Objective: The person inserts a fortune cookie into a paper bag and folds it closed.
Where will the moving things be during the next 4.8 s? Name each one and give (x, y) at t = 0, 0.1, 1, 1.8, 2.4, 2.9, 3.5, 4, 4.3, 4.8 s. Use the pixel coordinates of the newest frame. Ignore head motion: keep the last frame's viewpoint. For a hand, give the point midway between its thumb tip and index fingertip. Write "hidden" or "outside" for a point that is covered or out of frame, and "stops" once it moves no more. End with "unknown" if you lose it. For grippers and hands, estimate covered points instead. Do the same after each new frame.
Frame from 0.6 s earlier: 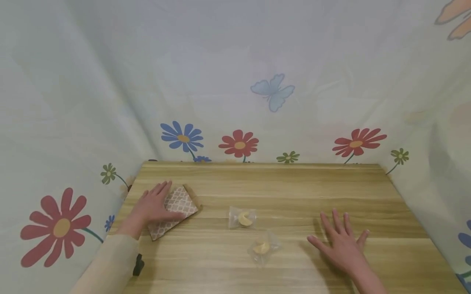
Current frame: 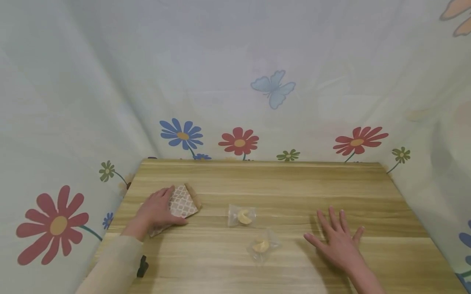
patterned paper bag: (171, 208) (171, 208) (192, 203) (204, 205) (202, 205) (202, 205) (202, 205) (202, 205) (203, 205) (213, 202)
wrapped fortune cookie: (244, 216) (244, 216) (244, 216) (244, 216) (244, 216) (240, 218) (241, 220) (241, 222) (243, 222) (252, 198)
left hand: (177, 202) (177, 202) (195, 199) (205, 202) (204, 201) (203, 202) (203, 201) (203, 202) (204, 201) (213, 199)
right hand: (305, 220) (304, 220) (291, 213) (254, 204) (236, 203) (234, 209) (234, 218) (235, 220) (239, 215) (249, 191)

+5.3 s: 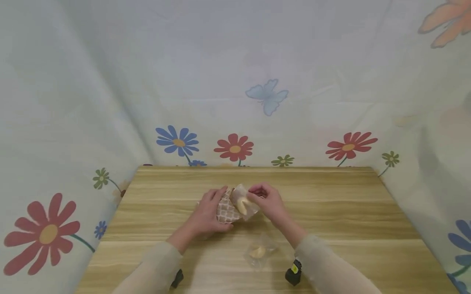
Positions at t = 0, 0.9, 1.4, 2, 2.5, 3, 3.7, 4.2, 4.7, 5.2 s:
patterned paper bag: (224, 208) (226, 210) (227, 211) (230, 212) (230, 211) (229, 211) (232, 210) stops
wrapped fortune cookie: (243, 203) (248, 215) (247, 213) (246, 203) (244, 201) (241, 202) (241, 204) (243, 206) hidden hidden
left hand: (226, 204) (228, 207) (228, 208) (230, 208) (230, 207) (229, 206) (233, 205) stops
right hand: (244, 192) (244, 206) (247, 206) (247, 197) (245, 196) (240, 200) (243, 199) (247, 202) stops

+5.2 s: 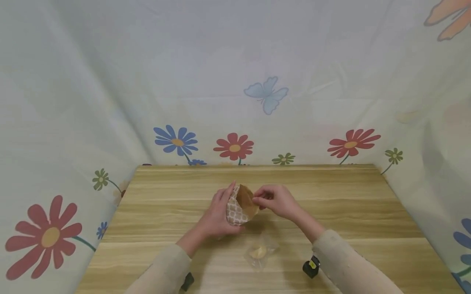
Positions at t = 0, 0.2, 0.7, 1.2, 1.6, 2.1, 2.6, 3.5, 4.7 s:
wrapped fortune cookie: (258, 252) (258, 252) (258, 252) (258, 252) (257, 253) (258, 243) (265, 224) (250, 207) (245, 208)
right hand: (248, 199) (254, 200) (268, 218) (266, 240) (264, 240) (263, 231) (271, 212) (254, 194) (252, 197)

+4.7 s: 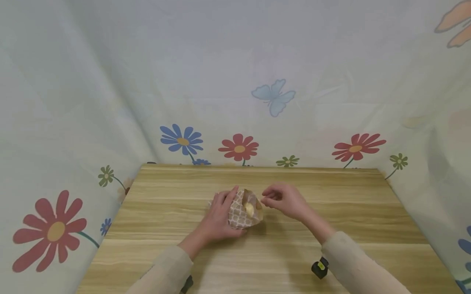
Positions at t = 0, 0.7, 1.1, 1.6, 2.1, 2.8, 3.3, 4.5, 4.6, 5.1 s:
patterned paper bag: (237, 211) (244, 211) (247, 214) (250, 220) stops
wrapped fortune cookie: (250, 209) (254, 204) (256, 204) (258, 203) (261, 204) hidden hidden hidden hidden hidden

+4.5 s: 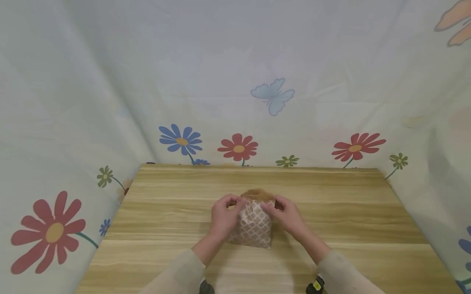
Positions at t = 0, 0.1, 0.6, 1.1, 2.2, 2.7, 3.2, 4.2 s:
left hand: (240, 199) (240, 199) (244, 202) (243, 207) stops

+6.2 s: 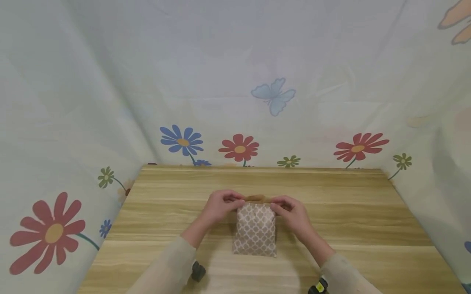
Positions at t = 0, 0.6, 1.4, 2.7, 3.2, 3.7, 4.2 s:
right hand: (266, 203) (268, 203) (268, 204) (260, 201) (254, 207) (254, 208) (257, 209)

